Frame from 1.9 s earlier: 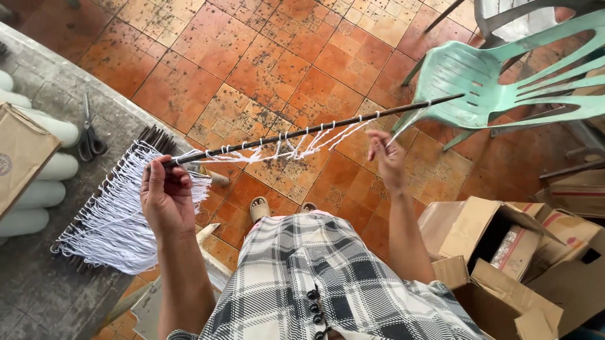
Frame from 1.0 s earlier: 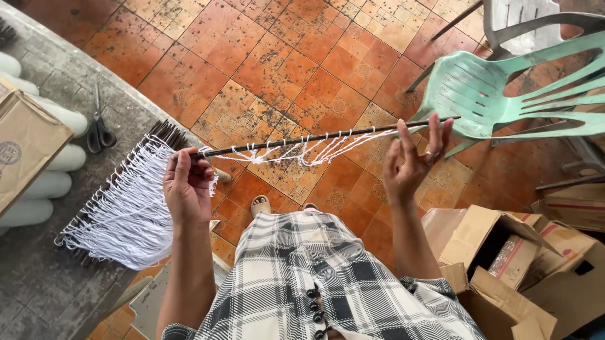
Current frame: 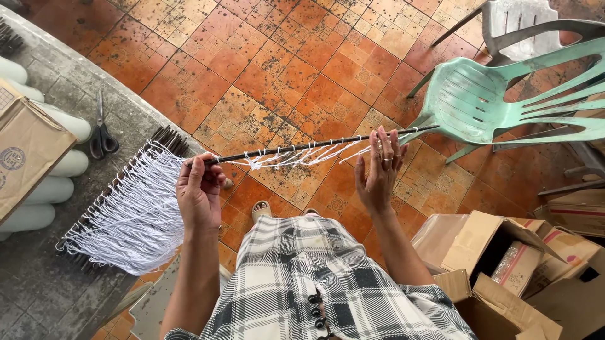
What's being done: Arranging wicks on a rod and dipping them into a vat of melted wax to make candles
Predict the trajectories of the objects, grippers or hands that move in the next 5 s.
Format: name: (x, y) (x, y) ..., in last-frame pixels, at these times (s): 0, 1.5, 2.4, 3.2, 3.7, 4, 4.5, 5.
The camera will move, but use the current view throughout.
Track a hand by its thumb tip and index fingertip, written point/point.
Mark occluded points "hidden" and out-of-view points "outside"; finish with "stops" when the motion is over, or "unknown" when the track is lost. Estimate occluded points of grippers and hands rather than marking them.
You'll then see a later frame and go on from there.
dark rod with white wicks: (312, 145) (319, 144) (320, 142) (317, 142) (309, 143) (310, 145) (311, 147) (329, 126)
left hand: (197, 160)/(208, 157) (207, 162)/(217, 159) (206, 164)/(216, 161) (200, 165)/(210, 161) (193, 169)/(203, 165) (192, 170)/(203, 166) (193, 171)/(204, 168) (178, 163)/(190, 158)
right hand: (359, 157)/(370, 135) (330, 169)/(334, 155) (334, 156)/(335, 139) (329, 157)/(337, 135) (332, 158)/(341, 133) (318, 164)/(324, 141) (302, 173)/(309, 158) (300, 168)/(302, 165)

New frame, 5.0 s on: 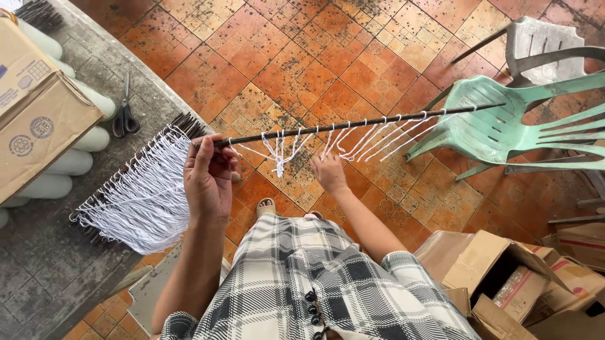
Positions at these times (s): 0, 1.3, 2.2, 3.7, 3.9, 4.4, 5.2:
dark rod with white wicks: (348, 126) (374, 118) (364, 143) (359, 115) (358, 115) (354, 118) (351, 130)
left hand: (205, 141)/(217, 139) (241, 135)/(251, 131) (251, 150)/(262, 147) (259, 147)/(268, 143) (259, 146)/(268, 141) (257, 148)/(265, 143) (259, 151)/(267, 147)
right hand: (313, 167)/(315, 164) (305, 206)/(303, 201) (298, 152)/(295, 141) (298, 141)/(308, 144) (305, 148)/(307, 149) (303, 149)/(305, 149) (291, 138)/(304, 140)

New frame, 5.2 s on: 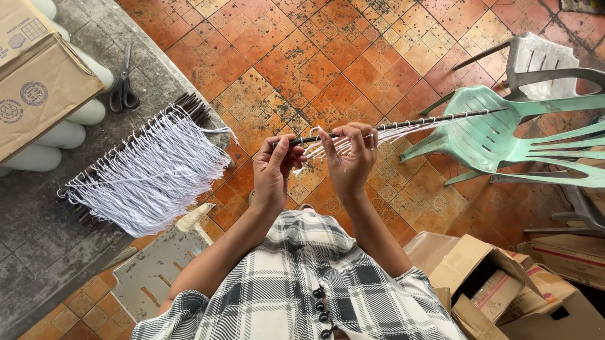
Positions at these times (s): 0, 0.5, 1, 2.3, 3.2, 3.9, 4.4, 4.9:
dark rod with white wicks: (383, 127) (384, 126) (381, 124) (385, 124) (379, 124) (376, 126) (384, 121) (386, 99)
left hand: (284, 141)/(291, 137) (280, 137)/(289, 134) (274, 136)/(284, 133) (272, 135)/(282, 132) (271, 134)/(279, 132) (268, 134)/(276, 131) (263, 130)/(272, 127) (245, 112)/(258, 107)
right hand: (321, 130)/(335, 133) (334, 134)/(324, 134) (340, 140)/(323, 127) (338, 143)/(323, 131) (351, 140)/(339, 129) (361, 141)/(353, 128) (290, 153)/(288, 137) (287, 173)/(291, 171)

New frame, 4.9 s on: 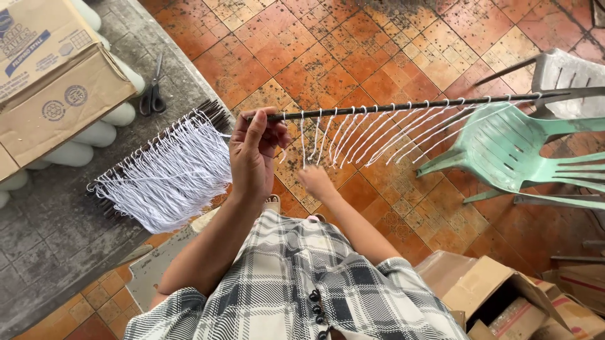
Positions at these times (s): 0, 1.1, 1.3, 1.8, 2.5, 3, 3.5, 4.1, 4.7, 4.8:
dark rod with white wicks: (392, 108) (375, 105) (369, 103) (373, 103) (359, 98) (332, 94) (299, 75) (372, 25) outside outside
left hand: (258, 116)/(271, 112) (242, 117)/(253, 115) (241, 115)/(252, 113) (241, 115)/(251, 111) (215, 115)/(226, 112) (192, 109)/(203, 107) (159, 89)/(170, 87) (248, 17)/(257, 19) outside outside
right hand: (298, 179)/(303, 178) (356, 129)/(346, 114) (354, 123)/(345, 105) (317, 145)/(318, 129) (352, 170)/(348, 171) (383, 107)/(374, 88) (394, 84)/(425, 63) (494, 24)/(480, 17) outside outside

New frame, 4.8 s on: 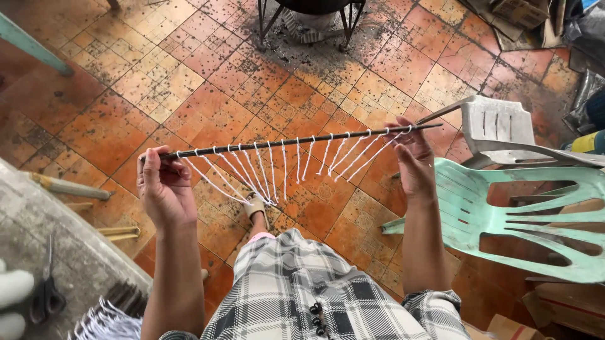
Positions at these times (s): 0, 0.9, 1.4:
dark rod with white wicks: (291, 142) outside outside
left hand: (150, 152)/(162, 151) outside outside
right hand: (396, 143)/(399, 119) outside outside

